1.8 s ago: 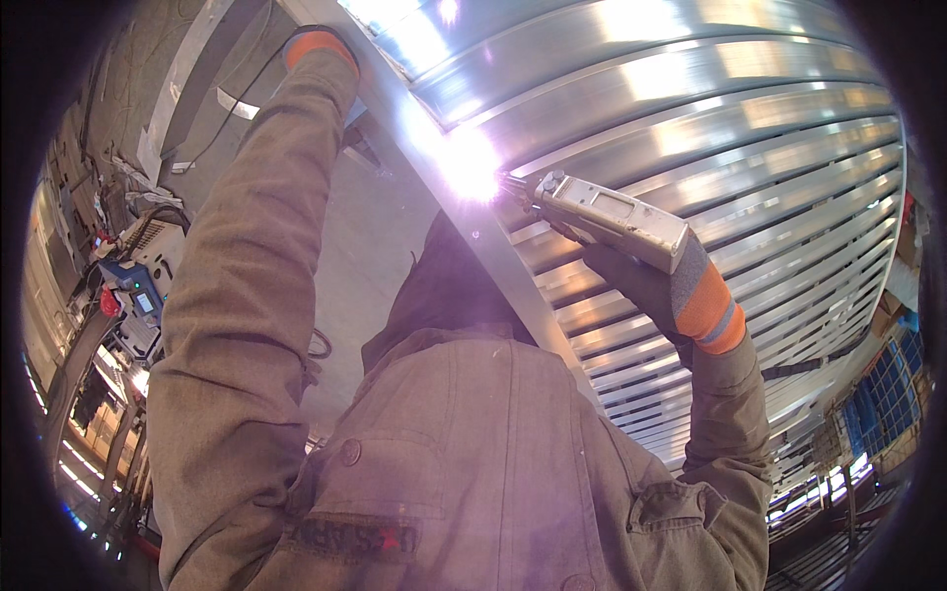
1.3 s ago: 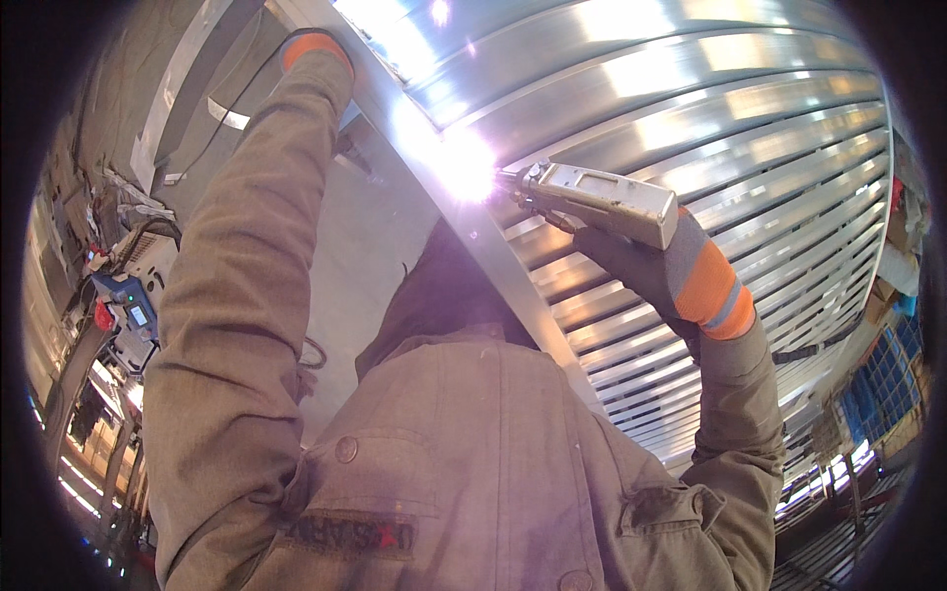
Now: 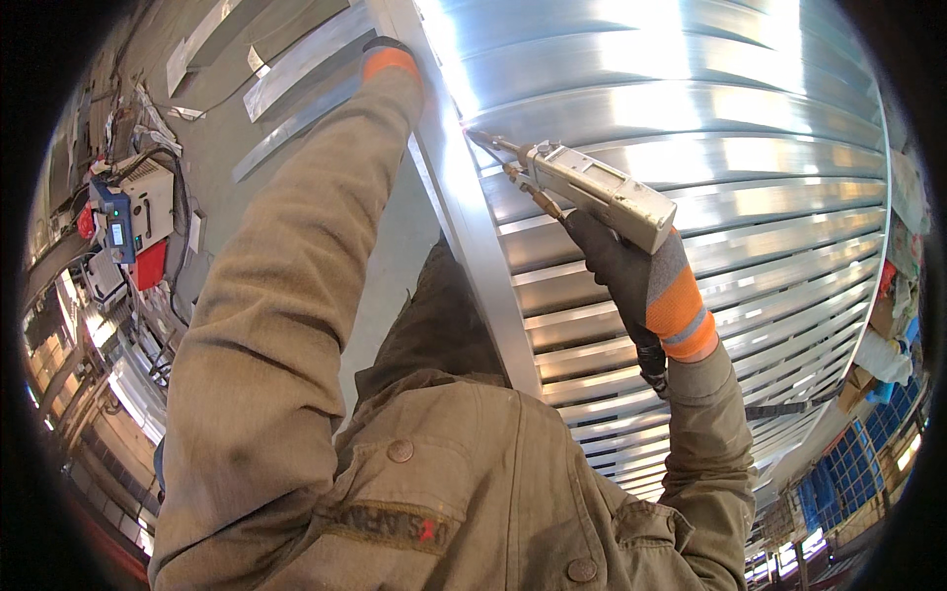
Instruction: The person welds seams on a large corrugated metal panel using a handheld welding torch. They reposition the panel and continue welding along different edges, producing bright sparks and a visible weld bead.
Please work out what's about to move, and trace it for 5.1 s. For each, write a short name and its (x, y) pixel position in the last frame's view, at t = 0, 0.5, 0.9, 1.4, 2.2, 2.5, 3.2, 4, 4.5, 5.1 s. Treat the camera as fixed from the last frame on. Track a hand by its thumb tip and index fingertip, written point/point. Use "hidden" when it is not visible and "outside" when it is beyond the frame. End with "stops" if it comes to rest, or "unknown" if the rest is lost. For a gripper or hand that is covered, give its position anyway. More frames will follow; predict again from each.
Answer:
silver handheld welding torch with black cable: (599, 194) (593, 185) (595, 186) (596, 188) (600, 198) (600, 197) (619, 197) (618, 249) stops
left hand: (382, 82)/(380, 75) (377, 83)/(374, 77) (397, 71)/(387, 64) (402, 79)/(391, 67) (386, 74)/(380, 64) (379, 71)/(372, 57) (383, 64)/(377, 55) (372, 70)/(367, 63) (379, 69)/(374, 62) (381, 69)/(375, 61)
right hand: (574, 227)/(573, 209) (571, 214)/(570, 208) (574, 216)/(577, 209) (569, 215)/(571, 210) (571, 230)/(576, 215) (570, 229)/(579, 214) (599, 233)/(601, 228) (597, 281)/(596, 257) (591, 283)/(590, 256) (595, 282)/(593, 271)

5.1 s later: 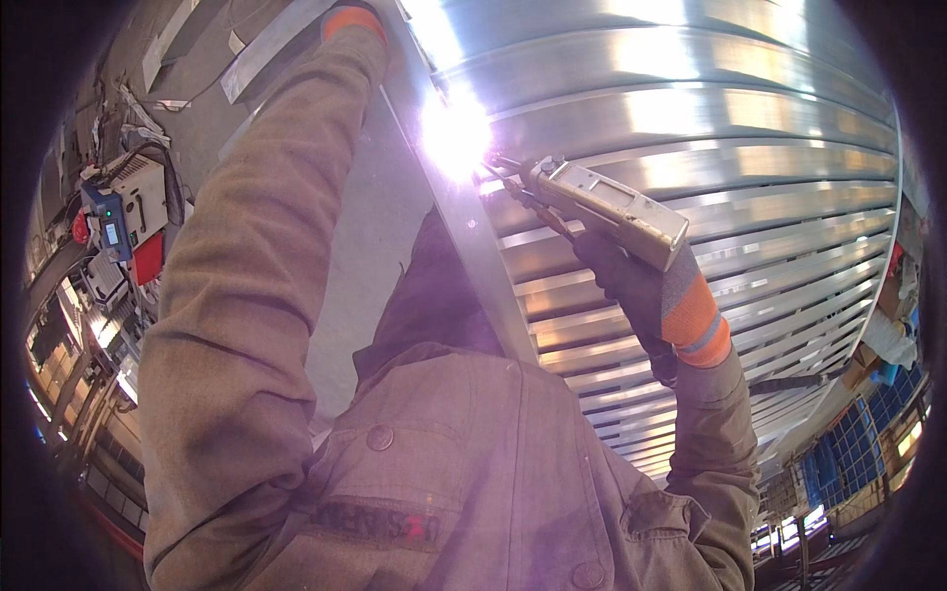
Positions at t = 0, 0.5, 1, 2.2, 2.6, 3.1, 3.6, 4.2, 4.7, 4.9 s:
silver handheld welding torch with black cable: (610, 208) (608, 219) (609, 219) (618, 272) (617, 275) (617, 277) (615, 279) (624, 281) (617, 275) (618, 275)
left hand: (356, 37)/(349, 30) (350, 38)/(343, 30) (355, 34)/(349, 28) (352, 32)/(344, 24) (351, 30)/(343, 22) (350, 30)/(342, 21) (351, 29)/(343, 19) (351, 26)/(343, 16) stops
right hand: (583, 241)/(582, 229) (583, 256)/(583, 227) (583, 256)/(582, 229) (598, 313)/(596, 274) (593, 318)/(592, 273) (591, 314)/(589, 272) (593, 320)/(592, 276) (604, 318)/(604, 281) (596, 312)/(595, 275) (596, 315)/(595, 275)

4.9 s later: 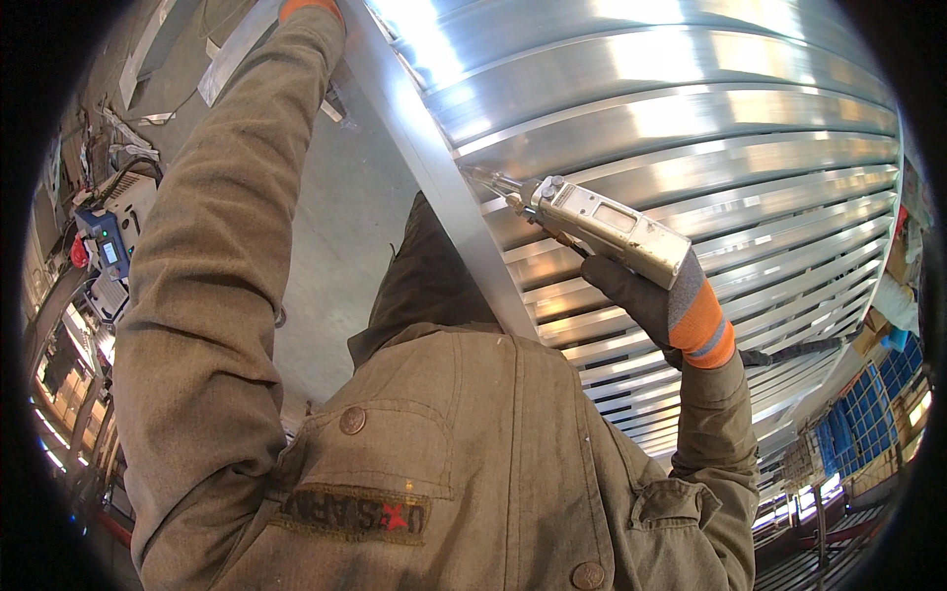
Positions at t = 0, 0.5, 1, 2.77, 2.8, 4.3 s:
silver handheld welding torch with black cable: (611, 229) (610, 230) (612, 234) (609, 231) (609, 231) (525, 469)
left hand: (321, 10)/(311, 1) (320, 11)/(310, 2) (323, 9)/outside (330, 1)/outside (330, 0)/outside (535, 475)/(546, 452)
right hand: (590, 274)/(586, 231) (589, 273)/(582, 228) (591, 273)/(584, 228) (591, 273)/(581, 229) (588, 272)/(578, 228) (576, 448)/(602, 442)

